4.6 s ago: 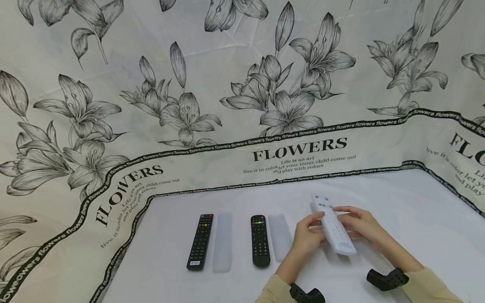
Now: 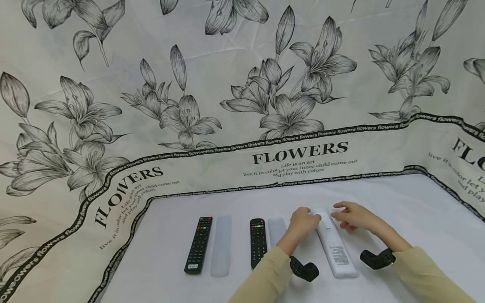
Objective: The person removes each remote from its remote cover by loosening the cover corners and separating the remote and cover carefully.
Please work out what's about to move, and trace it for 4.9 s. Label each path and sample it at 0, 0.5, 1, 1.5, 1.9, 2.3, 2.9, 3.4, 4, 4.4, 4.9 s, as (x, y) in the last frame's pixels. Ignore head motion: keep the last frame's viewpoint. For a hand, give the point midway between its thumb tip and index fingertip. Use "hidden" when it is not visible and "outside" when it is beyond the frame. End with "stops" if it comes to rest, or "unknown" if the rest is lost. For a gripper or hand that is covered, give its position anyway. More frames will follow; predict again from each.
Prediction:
white remote control: (333, 242) (334, 242) (333, 242) (333, 241) (334, 240) (334, 239) (334, 239) (334, 235) (331, 235) (330, 233) (328, 231)
translucent silicone remote cover: (333, 241) (333, 241) (332, 242) (333, 240) (333, 239) (333, 238) (333, 238) (333, 235) (330, 233) (329, 231) (327, 230)
right hand: (340, 210) (334, 206) (333, 209) (332, 206) (332, 204) (334, 202) (336, 200) (339, 197) (334, 190) (335, 186) (334, 186)

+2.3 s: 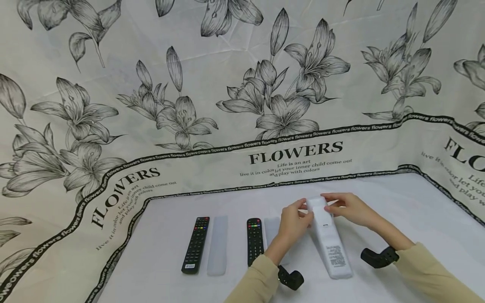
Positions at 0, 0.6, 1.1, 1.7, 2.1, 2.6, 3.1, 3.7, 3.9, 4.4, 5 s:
white remote control: (329, 237) (329, 237) (329, 233) (326, 233) (325, 231) (323, 230) (322, 226) (325, 229) stops
translucent silicone remote cover: (328, 237) (328, 236) (328, 233) (325, 232) (324, 230) (322, 228) (321, 225) (325, 229) stops
left hand: (315, 205) (316, 203) (316, 197) (310, 197) (308, 191) (310, 191) (313, 192) (319, 196) (320, 198) stops
right hand: (329, 201) (331, 198) (334, 195) (329, 189) (329, 185) (329, 185) (332, 186) (338, 193) (339, 193) (339, 194) (341, 200)

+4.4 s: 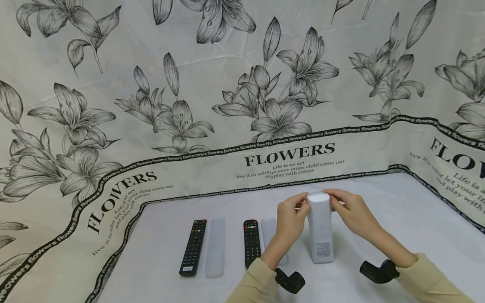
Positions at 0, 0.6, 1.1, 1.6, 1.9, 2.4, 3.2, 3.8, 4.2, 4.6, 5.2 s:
white remote control: (321, 227) (321, 229) (319, 223) (316, 216) (317, 216) (318, 217) (315, 216) (318, 216) stops
translucent silicone remote cover: (320, 227) (321, 229) (318, 223) (315, 218) (316, 219) (317, 220) (315, 220) (316, 221) stops
left hand: (315, 197) (314, 200) (316, 198) (316, 209) (317, 211) (317, 212) (315, 207) (314, 208) (313, 209) (313, 212) (317, 216)
right hand: (332, 193) (334, 199) (336, 197) (331, 208) (331, 210) (331, 211) (332, 205) (334, 207) (333, 210) (333, 214) (336, 215)

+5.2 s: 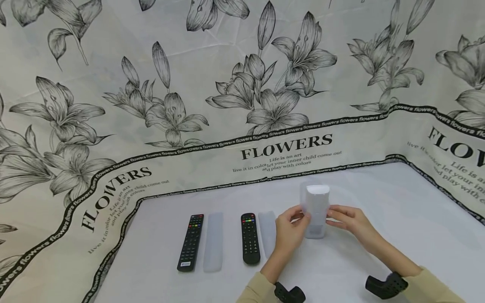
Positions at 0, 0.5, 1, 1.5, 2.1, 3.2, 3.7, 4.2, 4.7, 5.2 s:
translucent silicone remote cover: (314, 217) (315, 217) (315, 219) (314, 220) (315, 220) (314, 221) (315, 222) (315, 223) (315, 223) (316, 228)
left hand: (314, 209) (315, 208) (314, 210) (311, 213) (317, 211) (314, 215) (314, 218) stops
right hand: (333, 208) (331, 209) (333, 210) (333, 211) (332, 210) (332, 212) (331, 216) stops

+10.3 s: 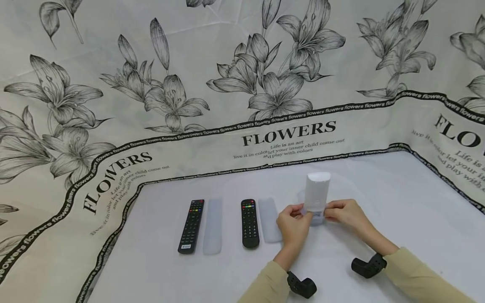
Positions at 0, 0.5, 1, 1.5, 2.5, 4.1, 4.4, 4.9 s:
white remote control: (316, 196) (316, 195) (317, 197) (318, 200) (319, 199) (339, 225) (334, 238) (320, 236)
translucent silicone remote cover: (317, 218) (317, 217) (317, 220) (317, 222) (316, 221) (310, 195) stops
right hand: (330, 211) (331, 212) (330, 214) (328, 215) (330, 217) (329, 199) (326, 202) (327, 197)

